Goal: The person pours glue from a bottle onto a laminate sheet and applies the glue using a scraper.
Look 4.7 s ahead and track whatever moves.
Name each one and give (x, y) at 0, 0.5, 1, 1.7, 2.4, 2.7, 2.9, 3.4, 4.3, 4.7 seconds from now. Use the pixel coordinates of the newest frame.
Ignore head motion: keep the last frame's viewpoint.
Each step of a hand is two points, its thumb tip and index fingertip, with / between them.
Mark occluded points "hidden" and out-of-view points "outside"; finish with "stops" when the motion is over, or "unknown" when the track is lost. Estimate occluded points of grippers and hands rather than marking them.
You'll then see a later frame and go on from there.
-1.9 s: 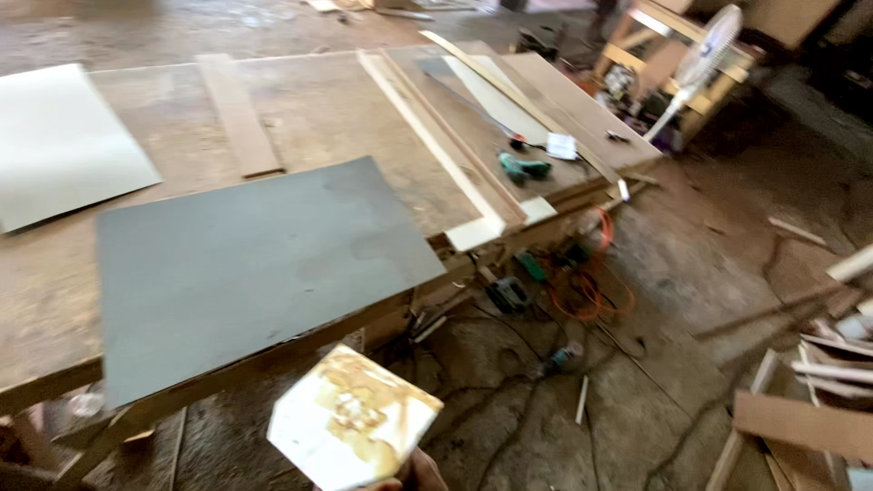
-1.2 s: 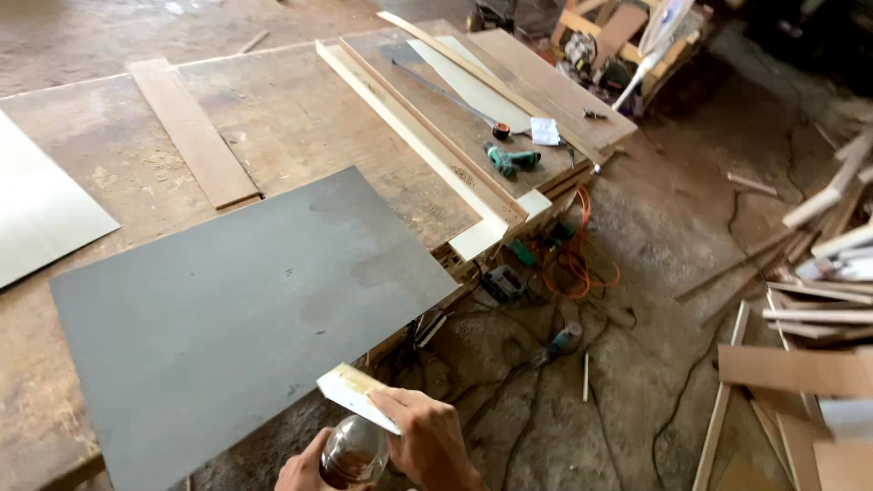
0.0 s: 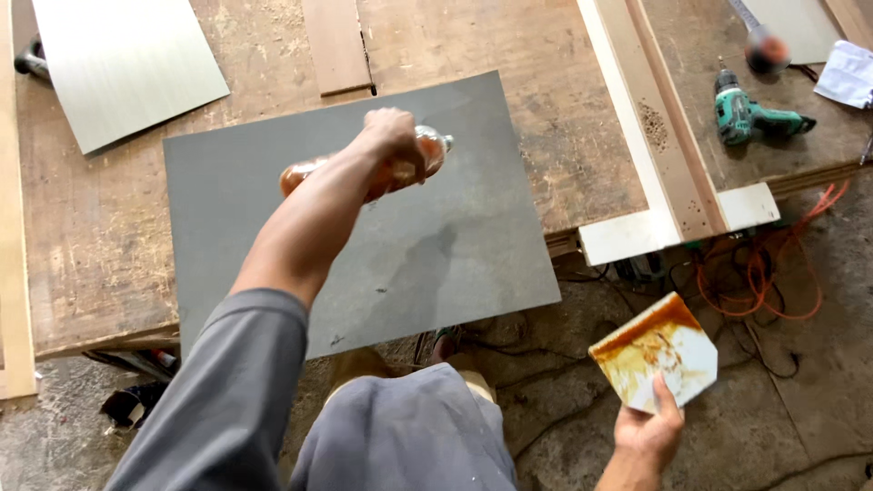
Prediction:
white glue-stained scraper: (656, 355) (643, 335) (527, 262) (351, 212) (430, 264) (461, 229) (470, 236) (477, 203) stops
plastic bottle of amber glue: (366, 166) (381, 137) (234, 228) (60, 189) (73, 247) (97, 262) stops
left hand: (425, 179)/(405, 148) (428, 123)/(427, 132) (232, 214)/(223, 192) (24, 180)/outside (57, 231)/outside (201, 267)/(112, 263) (325, 287)/(262, 253) (354, 268)/(288, 242) (359, 279)/(300, 245) (361, 276)/(301, 246)
right hand: (656, 379)/(677, 359) (645, 358)/(662, 346) (521, 290)/(544, 259) (362, 227)/(354, 210) (445, 284)/(432, 263) (477, 248)/(457, 225) (487, 248)/(470, 232) (494, 219)/(470, 203) stops

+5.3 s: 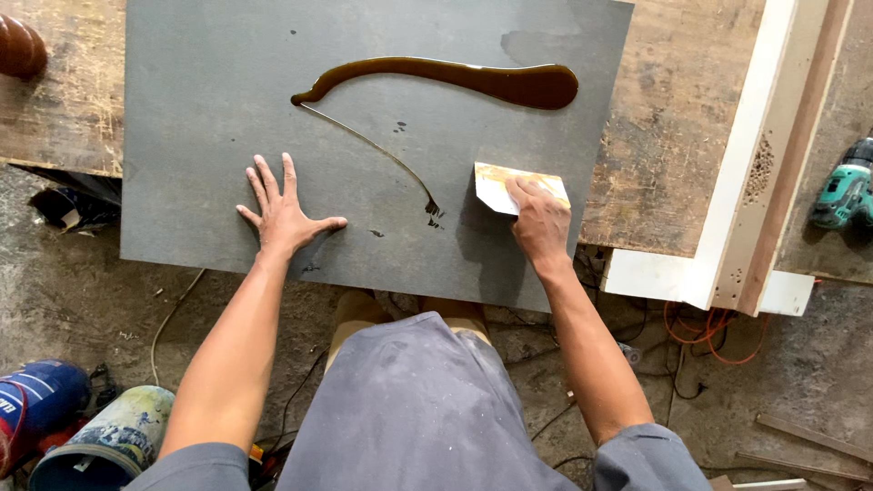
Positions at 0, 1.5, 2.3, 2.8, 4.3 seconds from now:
white glue-stained scraper: (516, 188) (545, 53) (541, 94) (540, 151) (453, 206)
left hand: (347, 225)/(286, 156) (353, 217)/(281, 151) (353, 218)/(280, 151) (356, 223)/(285, 155) (344, 226)/(274, 178)
right hand: (519, 207)/(506, 181) (575, 79)/(558, 56) (550, 113)/(532, 90) (558, 172)/(533, 152) (473, 234)/(486, 235)

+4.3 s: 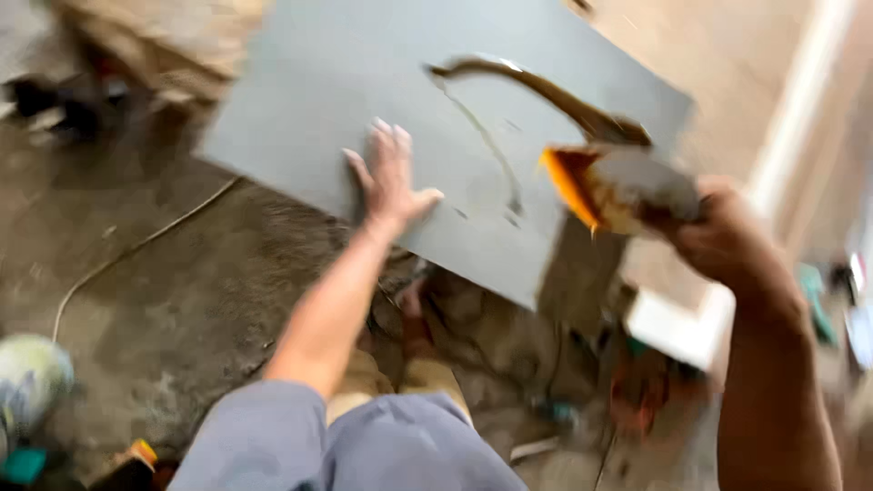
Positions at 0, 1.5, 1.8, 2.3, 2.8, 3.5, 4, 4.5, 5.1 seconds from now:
white glue-stained scraper: (621, 188) (640, 209) (638, 165) (613, 157) (687, 95) (666, 102) (663, 104) (638, 117) (582, 164)
left hand: (438, 198)/(398, 129) (421, 200)/(338, 140) (418, 198)/(334, 139) (419, 191)/(336, 135) (403, 196)/(320, 137) (402, 195)/(319, 137) (402, 194)/(320, 136) (404, 196)/(318, 138) (401, 205)/(321, 143)
right hand: (637, 215)/(643, 220) (642, 233)/(639, 213) (639, 194)/(635, 168) (614, 178)/(606, 156) (694, 104)/(681, 90) (661, 119)/(663, 93) (662, 122)/(658, 96) (657, 147)/(643, 125) (594, 193)/(588, 181)

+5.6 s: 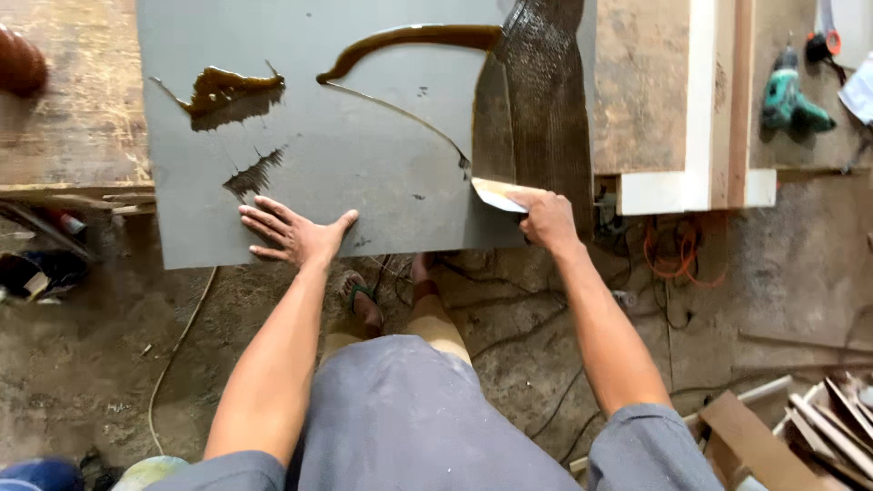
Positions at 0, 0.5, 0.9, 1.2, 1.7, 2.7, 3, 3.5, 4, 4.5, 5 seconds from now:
white glue-stained scraper: (505, 195) (526, 243) (414, 152) (270, 195) (297, 214) (466, 32) outside outside outside stops
left hand: (356, 217)/(259, 200) (352, 216)/(257, 201) (302, 236)/(227, 227) (314, 248)/(291, 263) (314, 254)/(295, 257) (363, 229)/(345, 255) (362, 231)/(349, 258) (359, 229)/(346, 260) (357, 233)/(339, 271) (357, 230)/(338, 268) (357, 231)/(347, 259)
right hand: (526, 218)/(512, 197) (547, 264)/(537, 248) (431, 166)/(425, 163) (292, 205)/(260, 191) (301, 230)/(298, 230) (498, 43)/(478, 29) outside outside outside stops

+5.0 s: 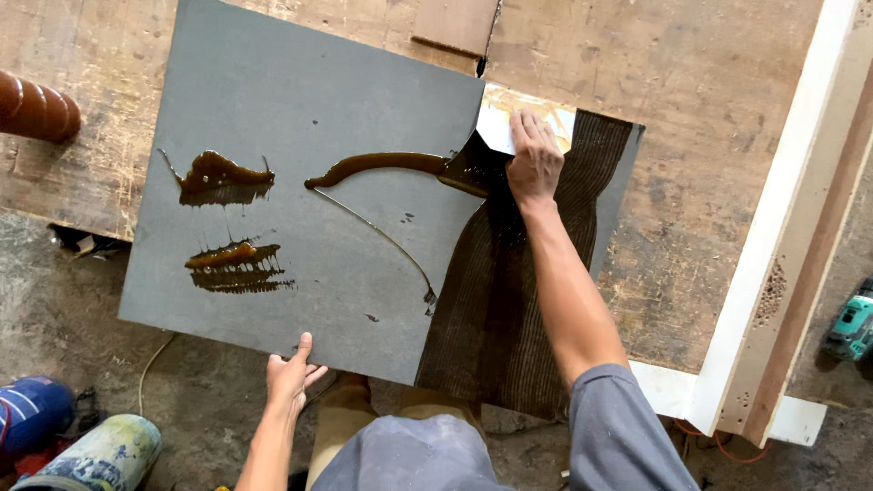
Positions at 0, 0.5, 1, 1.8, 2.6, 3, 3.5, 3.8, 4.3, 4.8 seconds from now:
white glue-stained scraper: (524, 120) (499, 129) (442, 250) (412, 368) (405, 446) (464, 468) (711, 251) (656, 175) (619, 190) (588, 186)
left hand: (306, 334)/(294, 352) (307, 335)/(285, 353) (315, 328)/(304, 340) (323, 322)/(315, 329) (319, 328)/(314, 333) (323, 321)/(315, 325) (319, 325)/(300, 336) (359, 413)/(367, 415) (536, 432)/(522, 416) (540, 423)/(530, 414)
right hand: (526, 143)/(514, 111) (524, 160)/(514, 146) (463, 278)/(453, 262) (433, 398)/(417, 368) (398, 459)/(405, 441) (453, 481)/(483, 465) (700, 275)/(724, 252) (661, 184)/(654, 176) (653, 185)/(613, 197) (615, 190)/(581, 202)

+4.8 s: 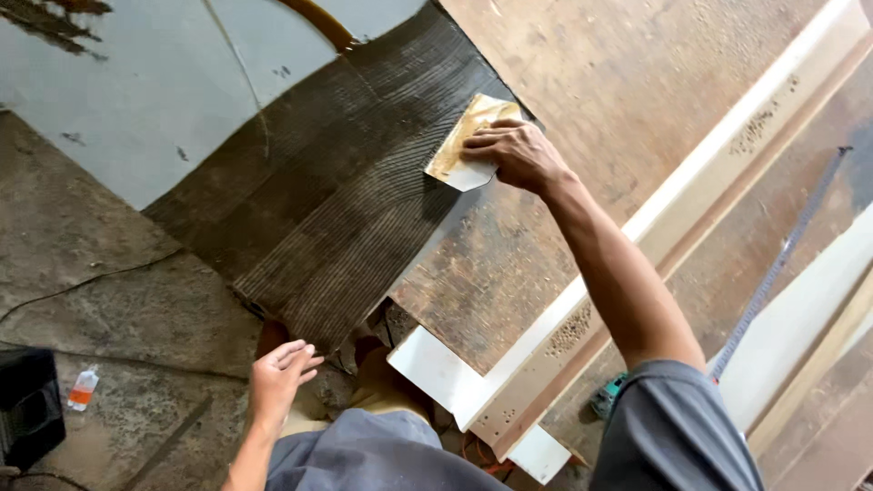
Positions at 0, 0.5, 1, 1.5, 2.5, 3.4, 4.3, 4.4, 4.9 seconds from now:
white glue-stained scraper: (472, 142) (544, 165) (470, 189) (492, 210) (461, 269) (408, 317) (372, 333) (368, 340) (382, 314)
left hand: (311, 348)/(310, 341) (309, 348)/(309, 343) (314, 345)/(309, 338) (313, 346)/(307, 341) (308, 347)/(304, 340) (303, 346)/(306, 338) (302, 339)/(309, 333) stops
right hand: (493, 161)/(459, 154) (575, 159)/(533, 165) (502, 197)/(465, 197) (528, 223)/(486, 220) (490, 277)/(461, 275) (436, 327)/(399, 323) (390, 353)/(355, 335) (389, 359)/(353, 341) (403, 334)/(370, 320)

